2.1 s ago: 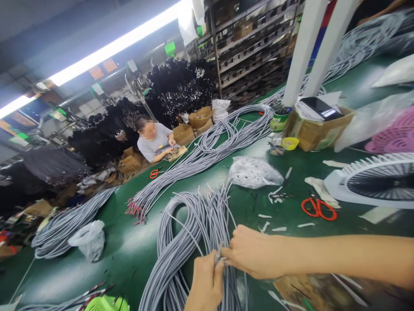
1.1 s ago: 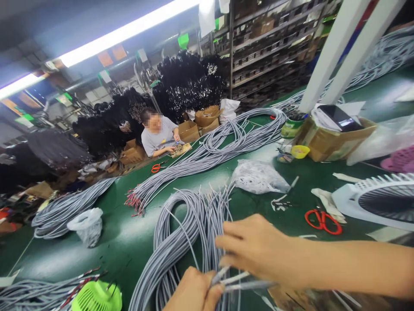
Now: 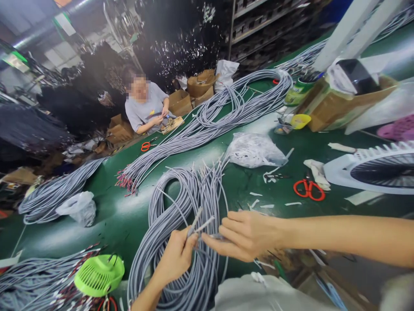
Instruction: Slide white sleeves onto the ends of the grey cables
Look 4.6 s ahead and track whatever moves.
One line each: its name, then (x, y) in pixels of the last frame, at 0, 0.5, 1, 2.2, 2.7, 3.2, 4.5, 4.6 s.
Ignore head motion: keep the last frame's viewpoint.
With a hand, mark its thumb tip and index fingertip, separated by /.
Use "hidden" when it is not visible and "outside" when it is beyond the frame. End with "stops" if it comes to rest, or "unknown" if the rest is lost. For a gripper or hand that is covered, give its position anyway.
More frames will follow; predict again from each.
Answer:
grey cable bundle: (181, 233) (188, 226) (183, 227) (184, 221) (181, 217) (183, 221) (188, 221) (187, 223)
left hand: (196, 230)/(193, 249) (204, 274)/(199, 286) (132, 221)/(137, 232) (220, 220)/(214, 234) (150, 210)/(155, 215) (166, 199)/(156, 196) (207, 189)/(207, 202) (211, 195)/(209, 209)
right hand: (217, 238)/(206, 233) (233, 266)/(237, 260) unknown

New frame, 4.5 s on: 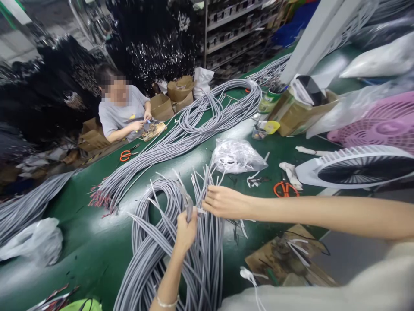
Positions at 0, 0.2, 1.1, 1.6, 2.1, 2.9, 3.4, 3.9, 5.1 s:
grey cable bundle: (178, 246) (178, 248) (172, 255) (174, 249) (175, 247) (171, 228) (170, 237) hidden (168, 244)
left hand: (196, 205)/(197, 218) (202, 212)/(201, 227) (166, 262)/(162, 278) (183, 280)/(178, 287) (117, 276)/(125, 286) (178, 182)/(180, 177) (198, 233)/(203, 239) unknown
right hand: (206, 203)/(208, 203) (211, 211)/(214, 210) (234, 209)/(234, 209) (216, 277)/(223, 262) (228, 163)/(227, 167) (171, 168)/(173, 171) (210, 225)/(217, 224) (247, 170)/(248, 171) (200, 187)/(194, 186)

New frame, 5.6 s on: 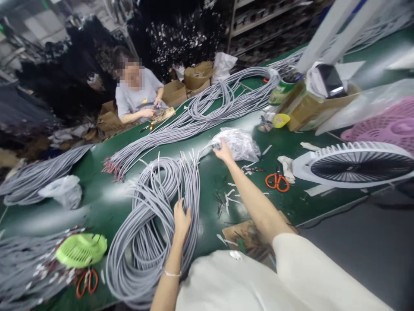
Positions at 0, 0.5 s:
grey cable bundle: (155, 229) (165, 219)
left hand: (188, 207)/(185, 199) (118, 291)/(113, 294)
right hand: (214, 150)/(218, 141) (202, 215)/(199, 209)

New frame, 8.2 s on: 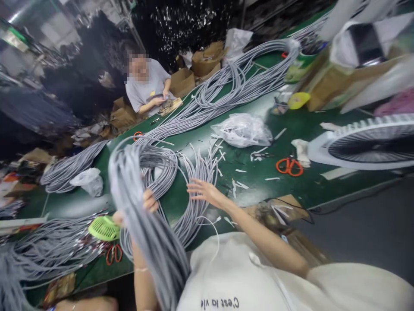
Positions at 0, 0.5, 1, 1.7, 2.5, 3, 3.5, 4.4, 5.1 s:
grey cable bundle: (168, 194) (149, 228) stops
grey cable bundle: (146, 225) (206, 215) (181, 226) (191, 240) (204, 219) (203, 226) (200, 237) (215, 232) (208, 233)
plastic bag of white sleeves: (244, 130) (244, 130) (244, 130) (244, 130) (244, 130) (245, 127) (258, 154) (260, 158) (260, 158)
left hand: (128, 207)/(143, 177) (210, 193)/(213, 191) (179, 223)/(187, 220) (191, 235)/(200, 236) (199, 208)/(198, 210) unknown
right hand: (196, 181)/(185, 179) (212, 204)/(203, 202) (233, 241)/(234, 250) (302, 291)/(313, 305) (222, 178)/(216, 173) (257, 151)/(253, 154) (272, 171)/(267, 169) (206, 205)/(194, 190) outside/(368, 186)

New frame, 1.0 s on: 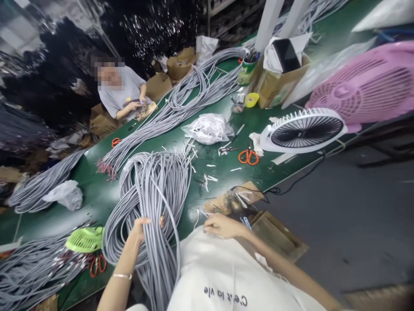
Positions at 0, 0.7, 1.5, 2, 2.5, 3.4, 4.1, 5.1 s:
grey cable bundle: (155, 225) (166, 236) (180, 215) (174, 221) (166, 230) (175, 223) (176, 226) (174, 226)
plastic bag of white sleeves: (209, 130) (209, 130) (209, 130) (207, 127) (218, 149) (217, 153) stops
left hand: (152, 222)/(161, 218) (165, 231)/(175, 231) (174, 205)/(174, 207) unknown
right hand: (204, 230)/(206, 238) (260, 261)/(267, 270) (193, 175)/(189, 170) (219, 147)/(218, 150) (230, 163)/(228, 162) (159, 200)/(154, 189) (298, 151)/(264, 167) (251, 122)/(247, 139)

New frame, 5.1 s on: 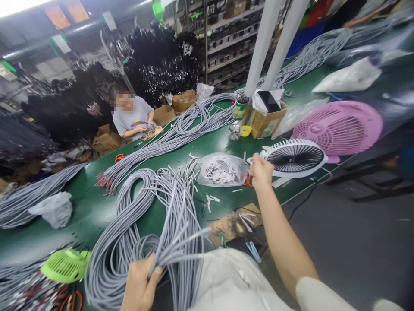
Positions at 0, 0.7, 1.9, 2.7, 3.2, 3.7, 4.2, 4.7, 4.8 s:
grey cable bundle: (178, 242) (184, 237) (178, 237) (179, 241) (181, 239) (185, 235) (181, 230) (181, 224) (180, 222)
left hand: (158, 263)/(160, 269) (172, 258)/(163, 272) (152, 245)/(146, 265) (151, 250)/(148, 269) (142, 262)/(140, 276) (143, 212)/(144, 220) (177, 215)/(176, 215) (195, 231)/(188, 218) (187, 222)/(183, 224)
right hand: (249, 144)/(247, 159) (204, 194)/(204, 199) (216, 167)/(218, 169) (215, 175)/(212, 174) (217, 187)/(218, 192) (189, 212)/(188, 204) (186, 200)/(186, 195) (165, 195)/(168, 190) (168, 196)/(170, 193)

